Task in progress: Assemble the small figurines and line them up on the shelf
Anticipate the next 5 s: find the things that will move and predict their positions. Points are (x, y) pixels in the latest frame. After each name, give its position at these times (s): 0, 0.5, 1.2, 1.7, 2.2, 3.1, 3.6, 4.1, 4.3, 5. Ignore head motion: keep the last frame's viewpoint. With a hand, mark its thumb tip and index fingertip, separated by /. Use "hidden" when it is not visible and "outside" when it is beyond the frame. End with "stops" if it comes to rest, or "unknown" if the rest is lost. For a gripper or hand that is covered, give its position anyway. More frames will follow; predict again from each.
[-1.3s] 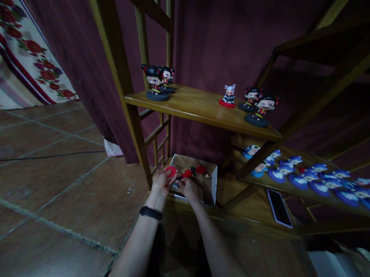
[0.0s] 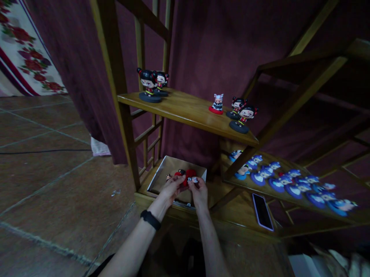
white cat figurine: (193, 180) (193, 180) (191, 180) (193, 181) (191, 182) (189, 180) (186, 178) (182, 199) (178, 223) (180, 250)
round red figurine base: (184, 182) (184, 183) (183, 183) (184, 183) (182, 184) (182, 186) (183, 183) (181, 207) (178, 233) (180, 262)
left hand: (186, 177)/(185, 178) (184, 177)/(184, 178) (185, 176)/(183, 180) (185, 178)/(185, 180) (184, 179)/(183, 183) (185, 180)/(184, 182) (185, 178)/(185, 176) (181, 203)/(182, 198) (177, 227)/(178, 219) (180, 256)/(177, 244)
right hand: (191, 181)/(192, 179) (191, 181)/(192, 178) (189, 182)/(190, 179) (190, 182)/(191, 180) (188, 183)/(190, 180) (188, 183)/(187, 178) (189, 182)/(188, 176) (188, 207)/(186, 199) (187, 231)/(184, 222) (185, 264)/(185, 244)

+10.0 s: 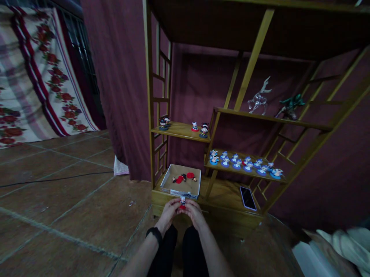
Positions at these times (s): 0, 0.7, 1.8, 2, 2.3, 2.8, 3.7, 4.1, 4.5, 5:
white cat figurine: (183, 201) (183, 200) (186, 202) (186, 203) (183, 198) (181, 198) (182, 202) (182, 201) (180, 198) (177, 155)
round red figurine base: (183, 208) (183, 208) (185, 208) (186, 208) (184, 203) (182, 203) (180, 206) (179, 205) (180, 202) (176, 160)
left hand: (183, 203)/(183, 201) (184, 205)/(183, 201) (190, 210)/(189, 203) (191, 211)/(190, 204) (187, 206)/(185, 200) (184, 206)/(182, 200) (187, 209)/(184, 203) (186, 208)/(183, 202) (185, 204)/(180, 200) (181, 163)/(178, 157)
right hand: (185, 204)/(183, 201) (184, 204)/(182, 202) (189, 205)/(186, 204) (189, 205)/(188, 203) (192, 203)/(190, 202) (188, 204)/(187, 202) (183, 203)/(185, 203) (182, 203)/(183, 203) (188, 198)/(185, 199) (191, 197)/(189, 202)

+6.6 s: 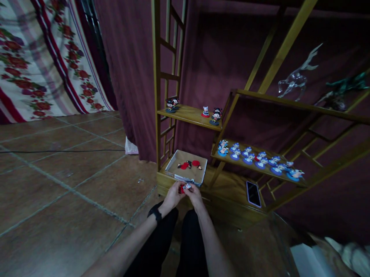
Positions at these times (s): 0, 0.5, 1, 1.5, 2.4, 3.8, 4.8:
white cat figurine: (187, 186) (186, 185) (186, 185) (183, 185) (181, 184) (185, 139) (184, 122)
round red figurine base: (182, 189) (180, 188) (180, 188) (180, 189) (181, 189) (183, 145) (185, 129)
left hand: (186, 194)/(186, 186) (184, 194)/(184, 186) (185, 194)/(184, 186) (185, 192)/(181, 187) (184, 193)/(181, 187) (188, 148)/(183, 140) (181, 129)/(182, 125)
right hand: (184, 189)/(184, 186) (183, 189)/(183, 186) (184, 188)/(184, 185) (185, 188)/(184, 188) (188, 186)/(186, 187) (191, 185)/(188, 189) (189, 203)/(184, 200)

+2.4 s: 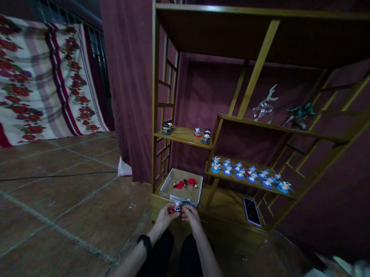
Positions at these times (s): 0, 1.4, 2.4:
white cat figurine: (177, 205) (180, 159) (179, 145)
round red figurine base: (177, 211) (179, 165) (180, 151)
left hand: (181, 215)/(178, 209) (183, 167)/(178, 160) (176, 151)/(177, 147)
right hand: (184, 207)/(182, 209) (188, 206)/(185, 210) (186, 227)/(180, 224)

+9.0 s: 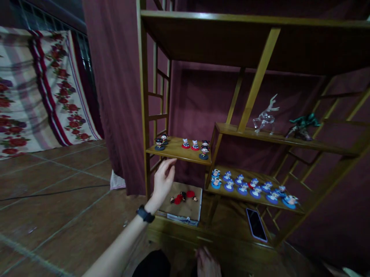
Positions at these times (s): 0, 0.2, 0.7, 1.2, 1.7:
black-haired figurine in red: (184, 198) (184, 198) (184, 198) (181, 196) (181, 206)
left hand: (175, 169)/(176, 160) (173, 200)/(172, 197) (170, 194)/(169, 192) (167, 188)/(167, 184) (167, 189)/(167, 185)
right hand: (203, 256)/(196, 258) (202, 252)/(194, 252) (191, 205)/(186, 205) (179, 199)/(177, 194) (186, 204)/(182, 202)

